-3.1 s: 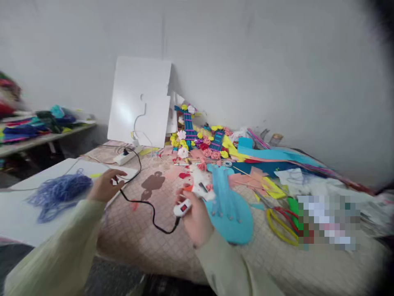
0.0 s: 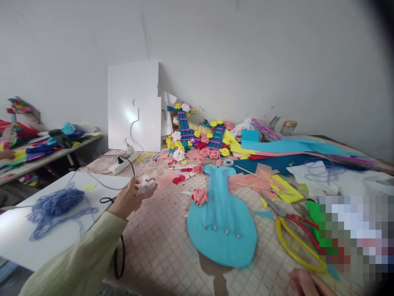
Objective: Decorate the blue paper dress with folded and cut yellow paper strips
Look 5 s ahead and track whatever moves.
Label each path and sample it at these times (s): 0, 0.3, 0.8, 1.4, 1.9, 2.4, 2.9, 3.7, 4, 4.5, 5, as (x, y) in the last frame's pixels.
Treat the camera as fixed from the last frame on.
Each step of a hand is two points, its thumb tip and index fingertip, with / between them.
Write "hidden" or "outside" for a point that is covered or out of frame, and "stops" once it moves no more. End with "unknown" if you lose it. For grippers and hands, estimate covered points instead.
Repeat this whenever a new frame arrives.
white hot glue gun: (145, 186) (140, 169) (142, 170) stops
yellow paper strip: (284, 186) (284, 186) (284, 186) (284, 186) (284, 186) (284, 186) (284, 186) (284, 186) (284, 186) (278, 180) (266, 160)
left hand: (145, 194)/(141, 185) (143, 170)/(142, 169) unknown

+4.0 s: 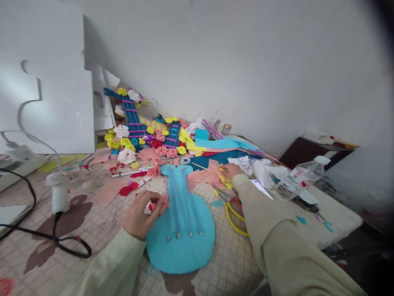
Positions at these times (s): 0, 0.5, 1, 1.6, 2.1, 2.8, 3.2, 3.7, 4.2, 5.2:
yellow paper strip: (223, 177) (222, 172) (218, 158) (155, 195) (159, 200) (158, 202) (160, 203) (161, 204) (165, 205) (166, 207)
yellow paper strip: hidden hidden hidden hidden hidden (223, 172) (221, 175) (236, 166) (173, 193) (174, 192)
left hand: (161, 200)/(161, 202) (162, 201)/(162, 203) (163, 206)/(165, 204) (164, 199)/(165, 200) (163, 197)/(164, 203) (160, 198)/(161, 202) (162, 198)/(162, 204) (164, 199)/(164, 205) (166, 201)/(167, 203) (169, 202)/(170, 203)
right hand: (223, 171)/(223, 168) (223, 169)/(224, 168) (228, 161)/(230, 163) (170, 202)/(169, 200) (172, 208)/(170, 210) (222, 177)/(223, 177) (220, 176)/(222, 176) (243, 168)/(243, 169) (184, 200)/(184, 191) (176, 205)/(175, 202)

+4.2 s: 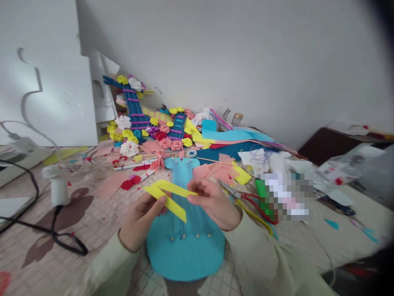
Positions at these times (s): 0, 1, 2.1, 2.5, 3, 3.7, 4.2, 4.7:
yellow paper strip: (167, 202) (167, 204) (164, 208) (164, 208) (168, 211) stops
yellow paper strip: (175, 189) (176, 188) (173, 203) (173, 205) (173, 218) (170, 213) stops
right hand: (187, 198)/(188, 188) (178, 203)/(178, 199) (174, 211)/(170, 206) (172, 216)/(169, 212) (172, 220)/(166, 210) (172, 219)/(170, 208) (175, 212)/(171, 203) (176, 214)/(170, 205)

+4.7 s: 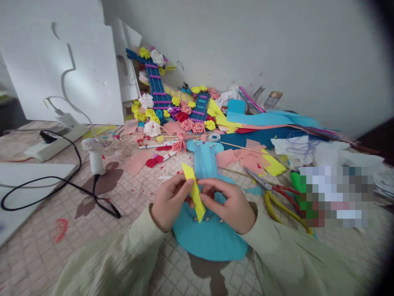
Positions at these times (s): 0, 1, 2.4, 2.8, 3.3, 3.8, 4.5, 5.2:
yellow paper strip: (193, 192) (184, 177) (183, 179) (185, 180) (198, 176) (203, 177) (206, 162) (208, 161)
yellow paper strip: (196, 196) (186, 178) (186, 182) (187, 181) (200, 177) (205, 178) (207, 162) (210, 161)
left hand: (197, 181)/(198, 183) (182, 170)/(182, 170) (189, 175)/(192, 172) (185, 173)/(188, 171) (184, 174)/(186, 170) (185, 177)/(184, 172) (177, 168)/(178, 165) (180, 170)/(179, 167)
right hand: (202, 196)/(197, 186) (202, 196)/(194, 185) (203, 199)/(192, 186) (203, 195)/(198, 185) (213, 181)/(211, 182) (216, 177)/(213, 177) (213, 164)/(212, 160) (270, 160)/(270, 160)

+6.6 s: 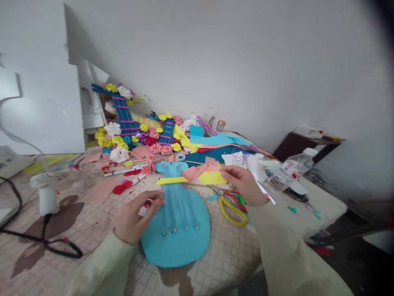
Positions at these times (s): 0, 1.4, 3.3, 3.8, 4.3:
short yellow paper strip: (212, 178) (162, 201) (162, 197) stops
yellow paper strip: hidden hidden (207, 176) (226, 165) (207, 185)
right hand: (222, 172)/(220, 172) (166, 200)/(165, 206) (208, 176)/(209, 174) (225, 167)/(225, 166) (210, 184)/(210, 186)

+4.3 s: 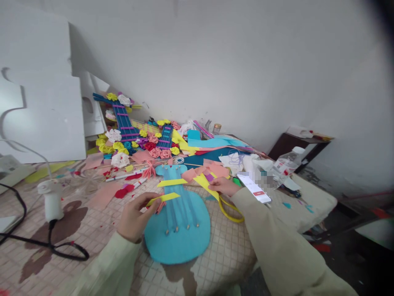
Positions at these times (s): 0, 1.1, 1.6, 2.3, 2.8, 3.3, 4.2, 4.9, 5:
short yellow paper strip: (166, 197) (167, 198) (159, 200) (165, 205) stops
yellow paper strip: (206, 185) (178, 184) (175, 199) (186, 183) (194, 186) stops
yellow-handled scissors: (227, 208) hidden hidden hidden hidden hidden (226, 211) (234, 214) (234, 214)
left hand: (161, 201)/(161, 199) (165, 201)/(162, 196) (166, 202)/(162, 193) (167, 202)/(164, 198) stops
right hand: (208, 184)/(209, 186) (179, 185)/(178, 188) (176, 198)/(174, 199) (188, 185)/(188, 185) (209, 175)/(209, 179) (203, 178)/(206, 182) (219, 200)/(219, 195) (223, 179)/(225, 178) (222, 179)/(223, 178)

